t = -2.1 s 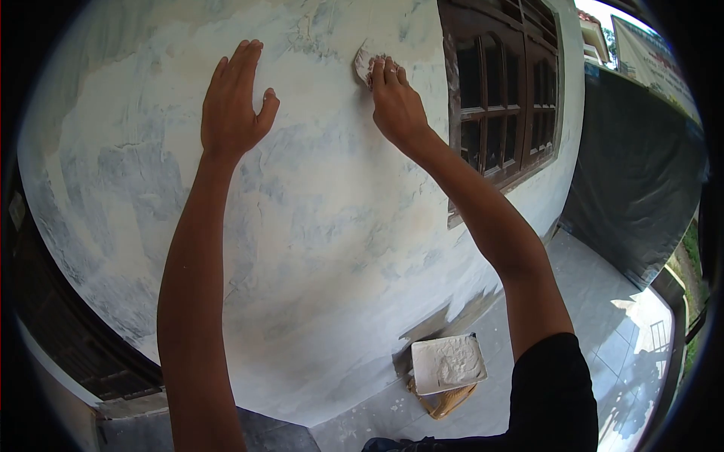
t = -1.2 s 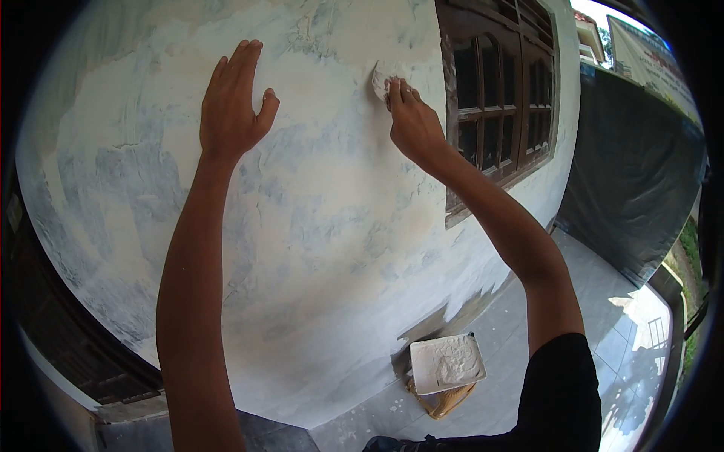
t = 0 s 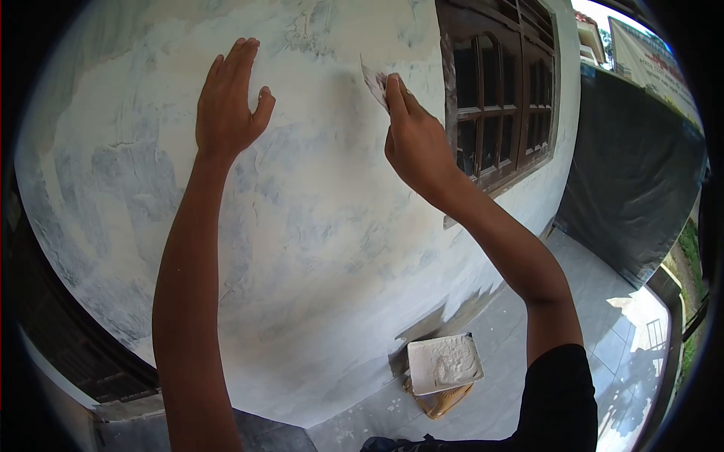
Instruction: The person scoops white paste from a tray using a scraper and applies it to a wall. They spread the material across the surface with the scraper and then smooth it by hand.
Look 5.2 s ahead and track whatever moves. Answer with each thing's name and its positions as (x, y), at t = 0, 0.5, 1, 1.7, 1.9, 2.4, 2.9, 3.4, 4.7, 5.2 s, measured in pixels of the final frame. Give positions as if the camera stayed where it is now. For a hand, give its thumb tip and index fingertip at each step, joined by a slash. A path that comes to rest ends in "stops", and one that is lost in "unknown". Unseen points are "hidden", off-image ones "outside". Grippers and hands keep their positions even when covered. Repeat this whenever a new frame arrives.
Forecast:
red paste-covered scraper: (377, 86) (390, 70) (365, 33) (404, 123) (410, 88) (397, 81) (376, 80) (379, 86) (367, 55) (371, 40)
right hand: (396, 122)/(395, 81) (403, 98)/(400, 66) (388, 57)/(386, 24) (419, 155)/(414, 128) (419, 116)/(417, 101) (414, 97)/(413, 74) (393, 97)/(398, 64) (373, 94)/(388, 56) (388, 123)/(394, 88) (390, 124)/(394, 89)

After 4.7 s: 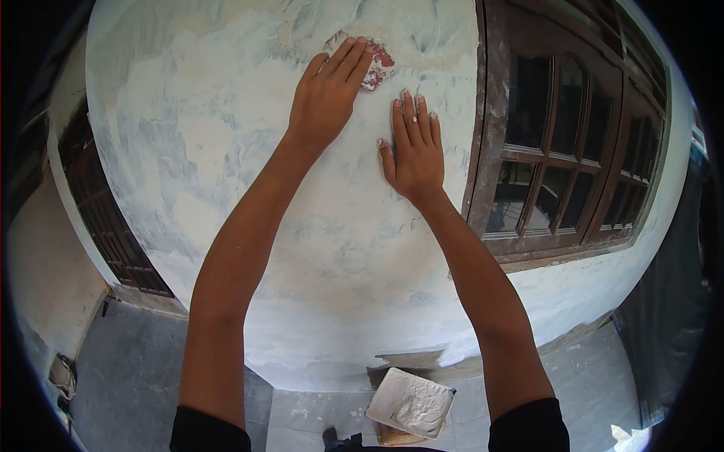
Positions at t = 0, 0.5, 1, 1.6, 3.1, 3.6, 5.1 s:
red paste-covered scraper: (361, 61) (346, 45) (328, 131) (352, 101) (319, 28) (307, 28) (290, 31)
left hand: (340, 77)/(366, 51) (326, 66)/(347, 36) (316, 146)/(331, 119) (337, 115)/(362, 86) (307, 46)/(316, 17) (291, 59)/(295, 24) (279, 55)/(274, 26)

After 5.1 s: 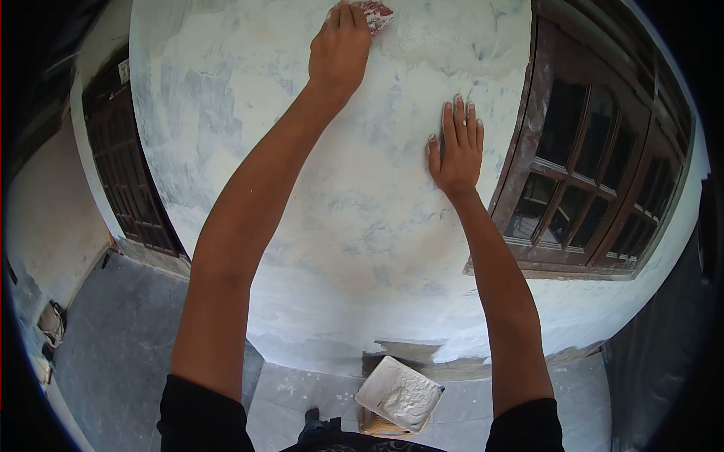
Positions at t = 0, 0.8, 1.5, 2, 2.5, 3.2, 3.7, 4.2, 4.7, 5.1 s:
red paste-covered scraper: (364, 15) (361, 99) (363, 71) (360, 8) (369, 97) (382, 110) (374, 50) (399, 8) (385, 92) (384, 59)
left hand: (350, 34)/(350, 7) (341, 118)/(349, 89) (343, 87)/(352, 61) (340, 34)/(339, 14) (352, 112)/(361, 82) (362, 125)/(377, 96) (362, 67)/(369, 38) (378, 27)/(384, 0) (365, 101)/(381, 71) (369, 74)/(377, 44)

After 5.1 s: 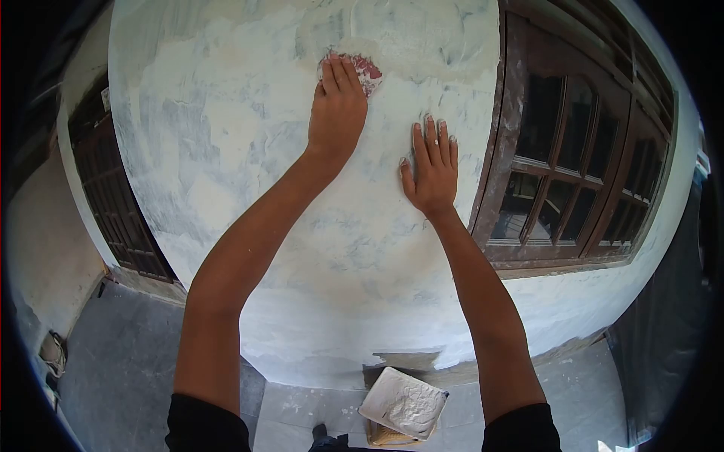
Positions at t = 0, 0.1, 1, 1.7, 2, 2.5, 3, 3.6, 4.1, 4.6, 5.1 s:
red paste-covered scraper: (351, 73) (354, 128) (338, 111) (376, 25) (375, 83) (377, 4) (383, 66) (349, 93) (382, 25) (387, 112) (394, 5)
left hand: (338, 91)/(343, 60) (339, 144)/(344, 114) (326, 131)/(332, 99) (371, 38)/(371, 13) (362, 99)/(370, 66) (366, 14)/outside (371, 85)/(377, 47) (333, 108)/(348, 75) (374, 35)/(374, 8) (370, 129)/(375, 95) (381, 14)/outside

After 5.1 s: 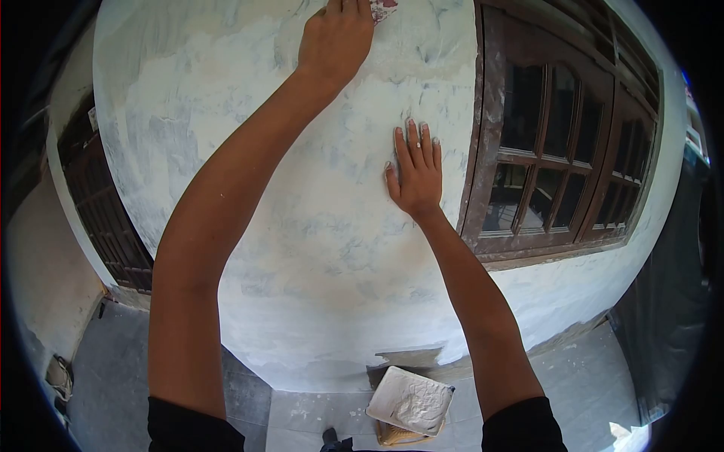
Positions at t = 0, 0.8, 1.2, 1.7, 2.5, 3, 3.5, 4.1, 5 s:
red paste-covered scraper: (368, 8) (293, 154) (318, 44) (303, 128) (329, 55) (317, 115) (285, 203) (330, 352) (411, 415)
left hand: (356, 18)/outside (275, 170)/(284, 138) (299, 63)/(308, 31) (288, 152)/(291, 120) (324, 74)/(320, 42) (306, 146)/(294, 109) (281, 224)/(287, 230) (329, 357)/(339, 356) (407, 413)/(409, 417)
right hand: (391, 165)/(399, 129) (392, 165)/(398, 129) (393, 165)/(398, 129) (393, 165)/(398, 129) (393, 170)/(399, 134) (392, 169)/(397, 134) (400, 271)/(405, 243) (398, 387)/(407, 367) (421, 426)/(420, 430)

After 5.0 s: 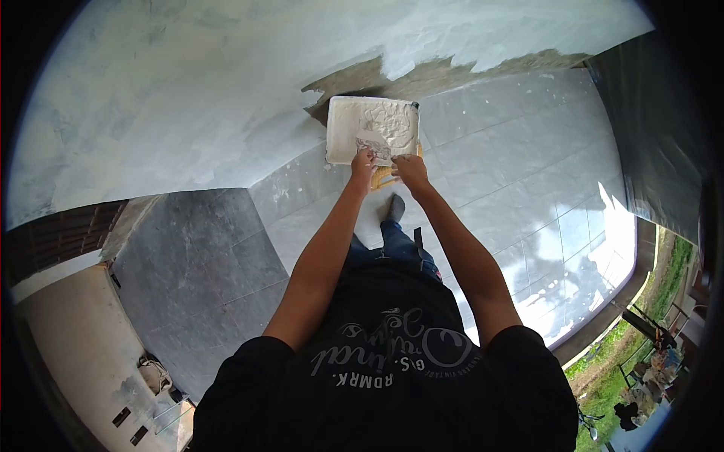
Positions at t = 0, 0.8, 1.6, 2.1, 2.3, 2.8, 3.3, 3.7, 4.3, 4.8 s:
red paste-covered scraper: (373, 147) (393, 145) (402, 143) (396, 147) (398, 147) (394, 138) (368, 105) (278, 107) (88, 104) hidden
left hand: (367, 145)/(373, 149) (377, 149)/(380, 151) (355, 148)/(354, 141) (347, 150)/(346, 146) (346, 150)/(345, 144) (340, 149)/(338, 141) (284, 122)/(284, 103) (164, 163)/(175, 121) (37, 189)/(37, 133) unknown
right hand: (389, 158)/(391, 163) (399, 151)/(397, 150) (405, 145)/(410, 143) (397, 148)/(398, 147) (399, 150)/(398, 148) (399, 144)/(397, 138) (378, 118)/(371, 109) (292, 129)/(282, 112) (98, 124)/(97, 101) unknown

